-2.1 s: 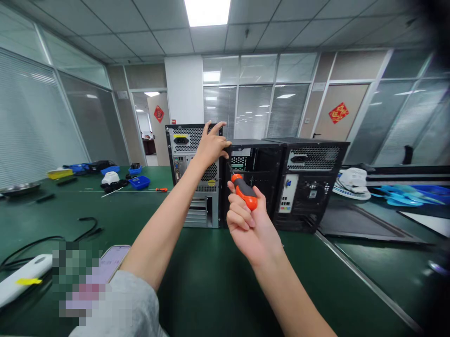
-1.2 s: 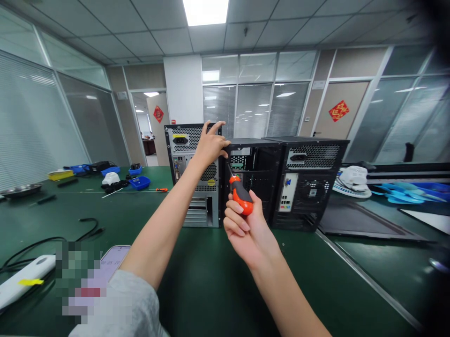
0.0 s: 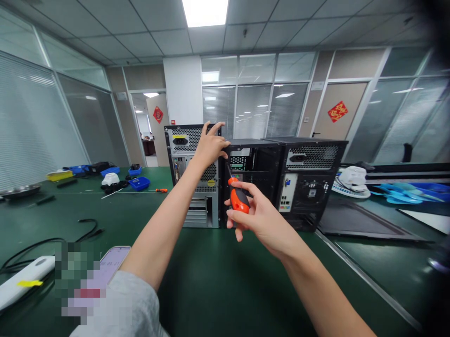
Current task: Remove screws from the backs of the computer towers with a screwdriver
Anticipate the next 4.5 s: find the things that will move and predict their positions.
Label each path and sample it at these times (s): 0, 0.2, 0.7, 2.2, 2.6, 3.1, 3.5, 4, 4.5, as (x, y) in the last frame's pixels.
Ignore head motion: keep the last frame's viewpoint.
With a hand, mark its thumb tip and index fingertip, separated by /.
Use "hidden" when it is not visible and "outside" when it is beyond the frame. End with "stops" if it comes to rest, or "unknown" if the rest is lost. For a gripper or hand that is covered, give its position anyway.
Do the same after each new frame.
orange and black screwdriver: (237, 192) (235, 191) (239, 179) stops
right hand: (227, 211)/(232, 184) (228, 208)/(232, 185) (246, 191)/(235, 182) (241, 188)/(239, 187) (241, 187)/(242, 188) (245, 188)/(243, 191) (243, 188)/(243, 190) (245, 189)/(245, 193) (248, 190)/(244, 194)

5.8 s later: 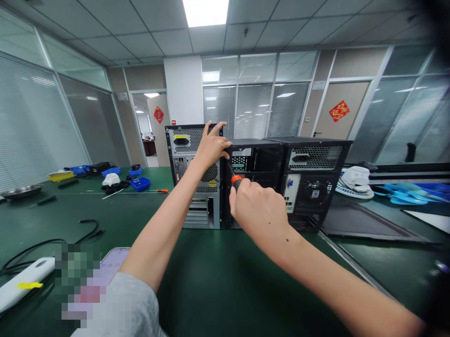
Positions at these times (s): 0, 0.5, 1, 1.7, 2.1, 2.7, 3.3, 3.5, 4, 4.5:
orange and black screwdriver: (237, 183) (238, 183) (238, 187) (237, 186) (238, 185) (244, 181) (247, 186) (248, 187) (247, 189) (244, 189)
right hand: (238, 188)/(244, 194) (237, 188)/(244, 195) (237, 195)/(244, 199) (239, 197)/(243, 199) (239, 193)/(242, 199) (247, 184)/(253, 198) (245, 185)/(253, 198) (247, 182)/(246, 195) (250, 183)/(242, 191) (249, 184)/(240, 191)

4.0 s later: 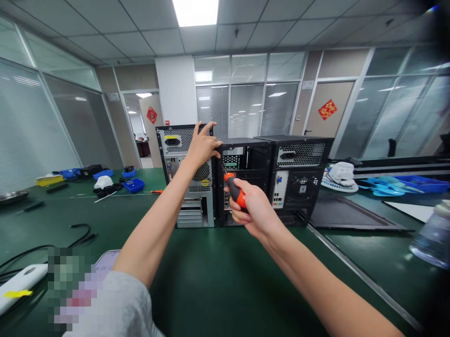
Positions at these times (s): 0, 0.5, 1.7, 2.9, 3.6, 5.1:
orange and black screwdriver: (233, 185) (230, 186) (226, 186) stops
right hand: (235, 180)/(228, 188) (235, 181)/(226, 188) (234, 183)/(221, 184) (233, 187)/(221, 180) (229, 188)/(221, 179) (229, 190)/(224, 179)

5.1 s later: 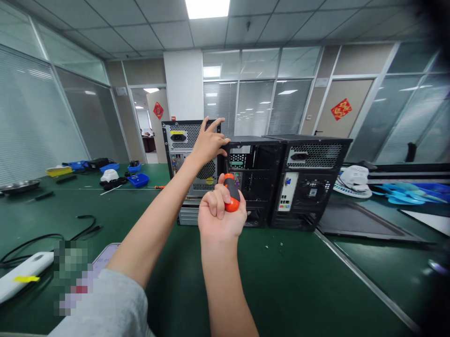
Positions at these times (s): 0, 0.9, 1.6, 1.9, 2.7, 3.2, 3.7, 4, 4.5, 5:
orange and black screwdriver: (231, 187) (251, 222) (286, 241) (281, 246) (272, 243) (269, 240) (269, 248) (268, 248) stops
left hand: (228, 147)/(228, 144) (245, 183)/(251, 176) (285, 254)/(280, 254) (278, 256)/(275, 259) (249, 240)/(248, 236) (228, 235)/(227, 233) (220, 232)/(218, 230) (218, 231)/(216, 229) (215, 231)/(215, 231) (215, 238)/(216, 236)
right hand: (236, 190)/(232, 178) (263, 241)/(251, 224) (295, 254)/(283, 240) (291, 259)/(279, 244) (282, 255)/(273, 241) (279, 253)/(273, 237) (281, 260)/(273, 243) (280, 260)/(272, 243) (278, 259)/(268, 242) (284, 261)/(270, 243)

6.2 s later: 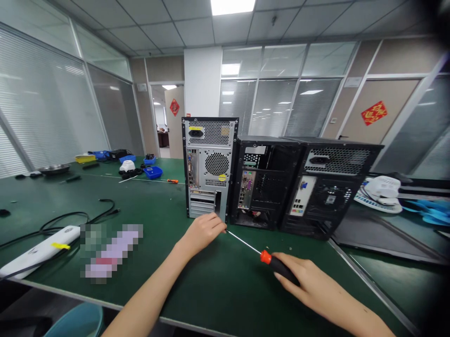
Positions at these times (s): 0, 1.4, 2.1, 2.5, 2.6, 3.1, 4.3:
orange and black screwdriver: (267, 258) (258, 255) (248, 251) (248, 251) (247, 250) (247, 249) (237, 246)
left hand: (224, 228)/(223, 230) (229, 232)/(230, 231) (229, 228)/(231, 220) (231, 229)/(232, 216) (231, 230)/(232, 216) (231, 230)/(232, 217) (232, 228)/(233, 222)
right hand: (279, 272)/(269, 259) (256, 252)/(254, 260) (246, 249)/(246, 256) (245, 248)/(244, 256) (245, 248)/(245, 256) (245, 247)/(243, 255) (241, 239)/(238, 250)

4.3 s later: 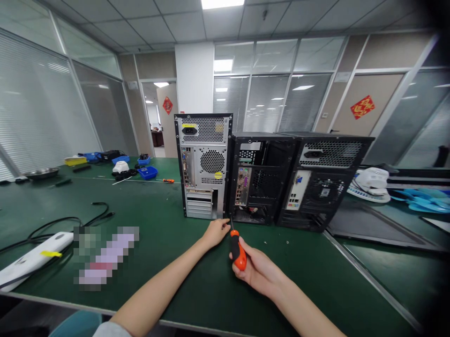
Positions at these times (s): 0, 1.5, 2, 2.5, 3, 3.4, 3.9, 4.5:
left hand: (229, 226)/(231, 219) (234, 228)/(242, 231) (236, 233)/(241, 230) (238, 232)/(239, 232) (239, 232)/(239, 232) (240, 233)/(237, 233) (240, 232)/(237, 234) (240, 231)/(233, 235)
right hand: (239, 237)/(237, 248) (237, 246)/(239, 243) (236, 248)/(231, 248) (235, 263)/(240, 245) (235, 262)/(231, 243) (234, 260)/(230, 250) (232, 259)/(233, 249) (229, 256)/(234, 251)

